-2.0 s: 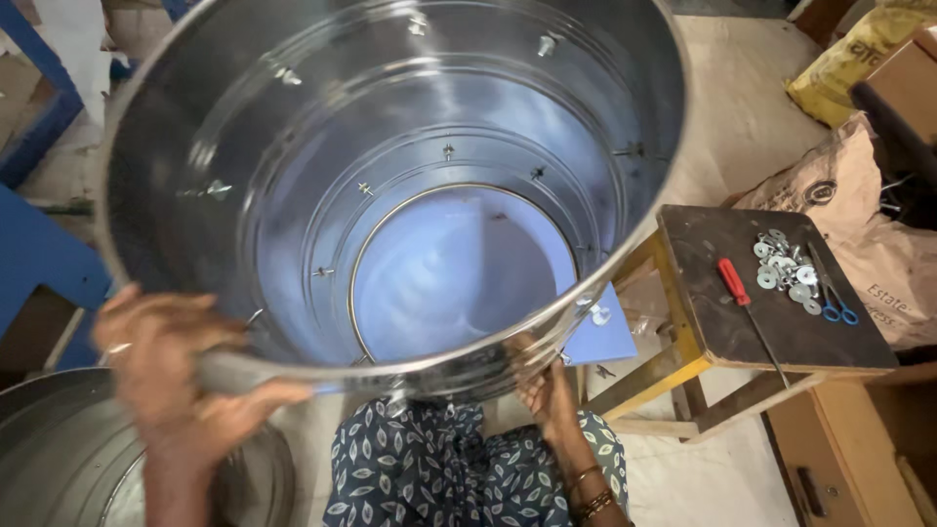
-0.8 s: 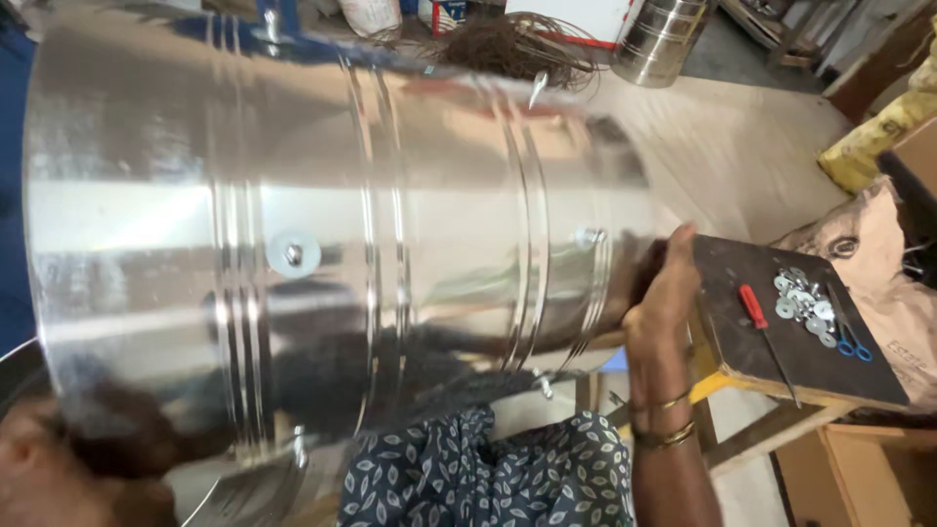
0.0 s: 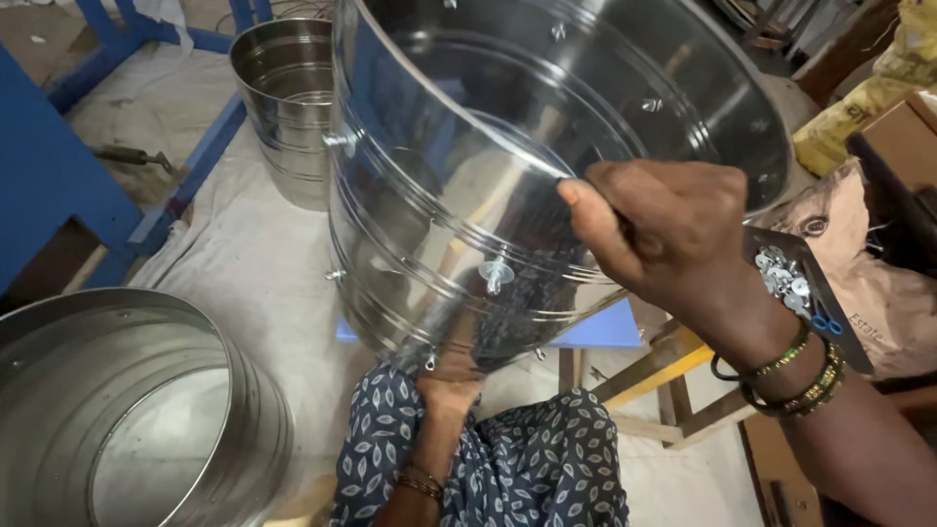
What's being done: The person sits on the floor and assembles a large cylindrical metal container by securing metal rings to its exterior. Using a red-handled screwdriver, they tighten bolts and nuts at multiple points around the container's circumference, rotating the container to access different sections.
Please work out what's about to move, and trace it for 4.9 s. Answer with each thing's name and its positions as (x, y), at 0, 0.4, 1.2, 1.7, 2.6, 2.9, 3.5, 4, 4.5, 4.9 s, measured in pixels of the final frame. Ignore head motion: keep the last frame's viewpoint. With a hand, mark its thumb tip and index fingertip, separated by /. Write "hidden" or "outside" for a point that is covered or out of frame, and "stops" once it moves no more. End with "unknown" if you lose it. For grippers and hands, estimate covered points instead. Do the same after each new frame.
large steel cylindrical container with bolts: (527, 168) (528, 167) (546, 180) (502, 184) (562, 173) stops
red-handled screwdriver: (762, 303) (762, 303) (762, 303) (762, 303) (788, 294) (850, 349) (723, 277) (644, 283) (526, 319) (501, 288)
metal eye bolt: (496, 275) (489, 262) (539, 265) (537, 270) (537, 270) (537, 270) (537, 270) (547, 268) (547, 280) (547, 276)
left hand: (421, 332)/(467, 306) (461, 350)/(481, 312) (438, 368)/(463, 366) (430, 364)/(449, 367) (440, 327)/(447, 320) (469, 342)/(476, 333) (440, 349)/(450, 344) (484, 368)/(489, 365) (505, 362)/(502, 329) (421, 303)/(411, 278)
right hand: (571, 185)/(591, 197) (536, 183)/(569, 193) (593, 169)/(627, 192) (805, 242)/(808, 240) (784, 288)/(835, 240) (901, 351)/(922, 324) (747, 287)/(899, 283) (688, 286)/(734, 275) (522, 341)/(512, 332) (466, 336)/(464, 318)

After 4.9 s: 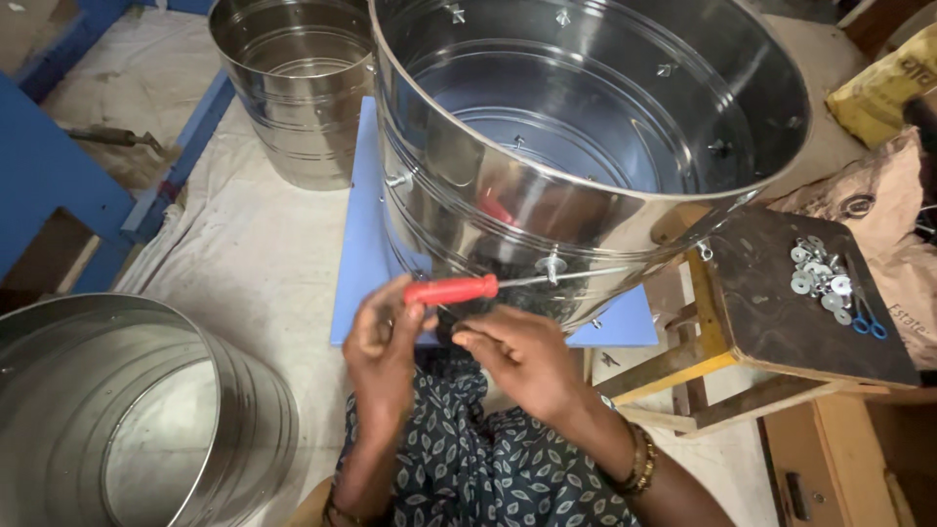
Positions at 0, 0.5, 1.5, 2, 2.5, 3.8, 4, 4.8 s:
red-handled screwdriver: (501, 284) (631, 246) (524, 273) (521, 286) (542, 276) (523, 268) (531, 264) (609, 232)
left hand: (414, 303)/(404, 275) (612, 272)/(614, 232) (449, 273)/(426, 241) (663, 287)/(693, 250) (571, 357)/(584, 332) (506, 268)/(494, 257) (525, 258)/(502, 226) (587, 262)/(610, 223)
right hand: (462, 340)/(460, 321) (632, 254)/(654, 216) (611, 286)/(615, 267) (503, 347)/(503, 309) (551, 385)/(510, 343) (584, 326)/(572, 293) (563, 331)/(557, 294) (494, 336)/(496, 320)

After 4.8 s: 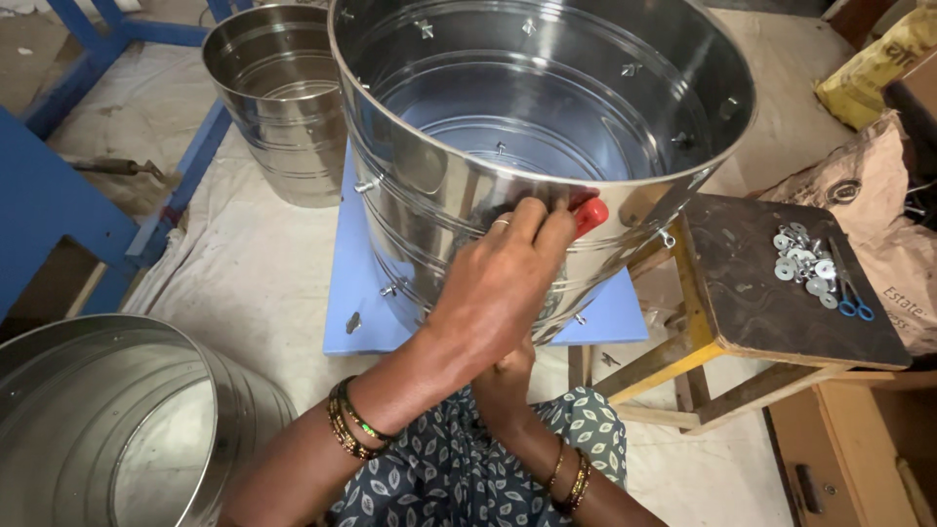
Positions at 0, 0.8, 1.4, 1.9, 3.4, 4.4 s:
large steel cylindrical container with bolts: (520, 158) (520, 158) (520, 158) (536, 144) (509, 148) (515, 135)
red-handled screwdriver: (574, 227) (632, 149) (759, 189) (830, 204) (631, 291) (652, 269)
left hand: (542, 255)/(557, 215) (650, 161)/(654, 99) (751, 218)/(743, 102) (627, 202)/(563, 180) (632, 200)/(565, 187) (634, 197)/(566, 188)
right hand: (471, 335)/(472, 320) (688, 200)/(806, 79) (845, 162)/(895, 102) (928, 203)/outside (578, 324)/(611, 297) (669, 278)/(633, 279)

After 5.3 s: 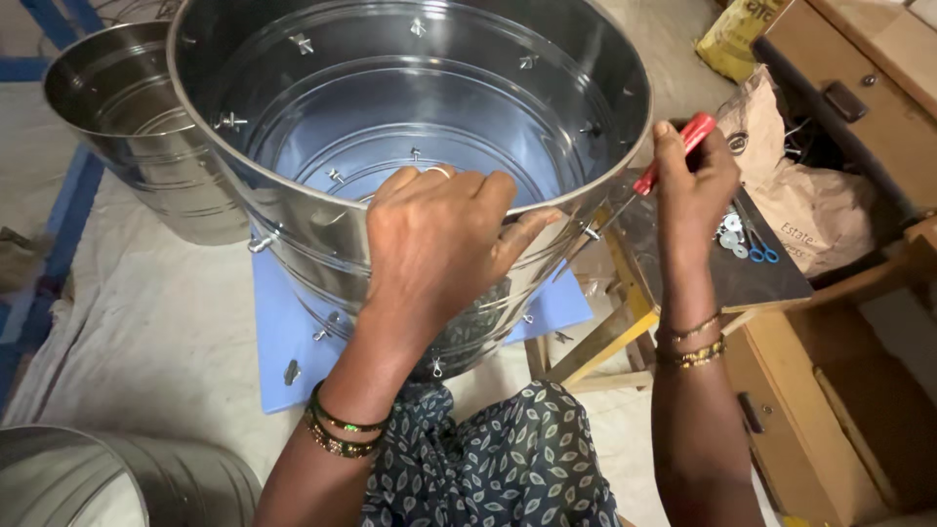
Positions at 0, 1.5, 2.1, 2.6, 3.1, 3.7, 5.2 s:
large steel cylindrical container with bolts: (413, 176) (432, 152) (426, 148) stops
red-handled screwdriver: (641, 190) (624, 246) (633, 237) (623, 238) (616, 249) (610, 237) (609, 242)
metal eye bolt: (590, 231) (567, 237) stops
left hand: (560, 213)/(490, 218) (539, 191)/(524, 189) (560, 226)/(551, 230) (555, 232)/(553, 236) (551, 231)/(552, 235) (559, 227)/(550, 233) (555, 234)/(552, 229)
right hand: (663, 122)/(662, 138) (582, 252)/(584, 242) (588, 242)/(583, 235) (580, 247)/(578, 241) (576, 248)/(578, 241) (583, 237)/(578, 255) (579, 240)/(576, 263)

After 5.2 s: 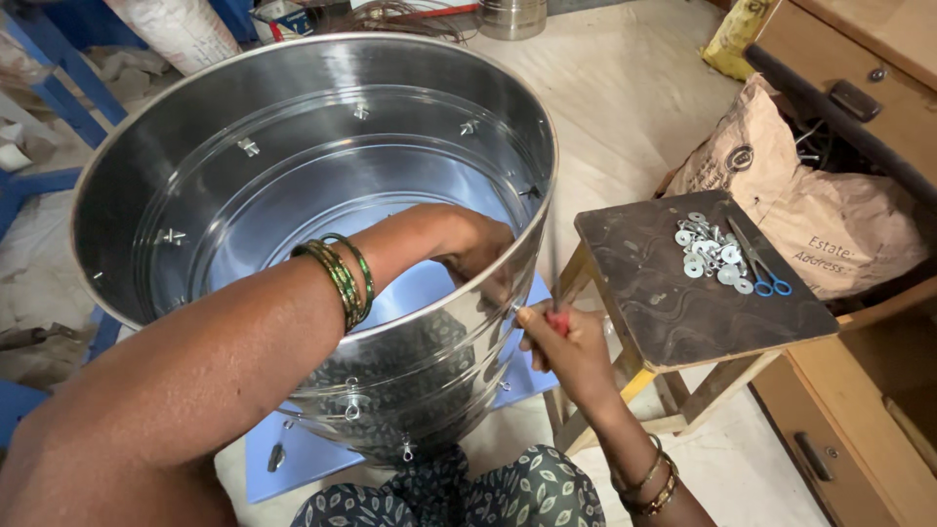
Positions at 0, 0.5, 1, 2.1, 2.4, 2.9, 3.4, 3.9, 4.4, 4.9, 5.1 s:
red-handled screwdriver: (558, 312) (573, 319) (557, 332) (568, 312) (583, 321) (566, 325) (572, 334) (563, 317) (568, 335) (568, 300) (575, 324)
left hand: (496, 310)/(499, 302) (494, 308)/(501, 301) (498, 305)/(503, 300) (500, 300)/(498, 295) (499, 301)/(499, 302) (508, 295)/(506, 298) (494, 306)/(504, 302) (503, 297)/(504, 297) (497, 302)/(504, 299) (511, 297)/(495, 306) (499, 302)/(505, 303)
right hand: (523, 313)/(526, 337) (526, 323)/(529, 308) (534, 312)/(529, 308) (534, 303)/(526, 328) (537, 322)/(537, 308) (529, 311)/(528, 331) (524, 330)/(531, 307) (529, 307)/(525, 324) (529, 324)/(536, 304) (530, 299)/(531, 327) (536, 319)/(535, 306)

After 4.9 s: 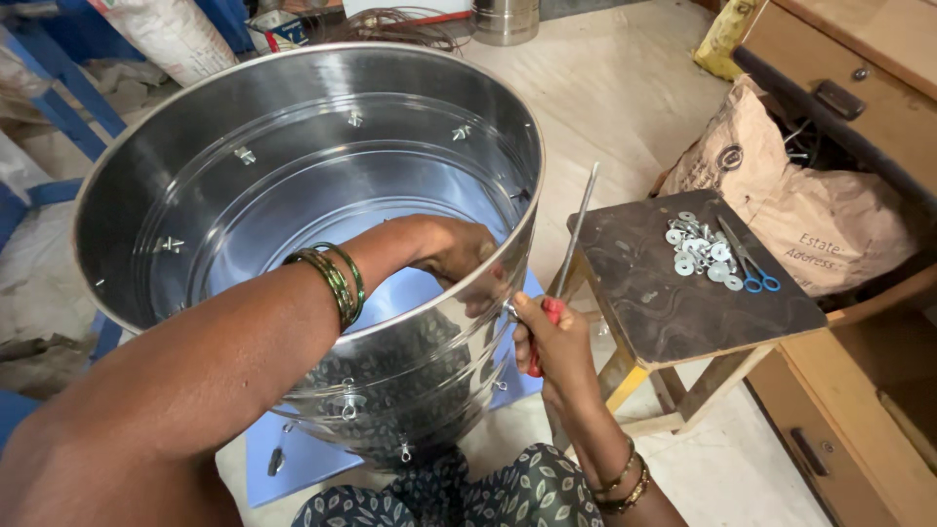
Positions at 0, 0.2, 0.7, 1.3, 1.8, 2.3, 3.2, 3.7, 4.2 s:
red-handled screwdriver: (558, 299) (566, 322) (557, 318) (546, 341) (559, 311) (547, 345) (562, 307) (555, 337) (560, 330)
right hand: (521, 299)/(523, 326) (527, 318)/(526, 306) (520, 309)/(519, 321) (520, 317)/(521, 300) (520, 305)/(519, 321) (524, 326)/(520, 301) (523, 308)/(522, 330) (519, 324)/(526, 305) (514, 323)/(518, 309)

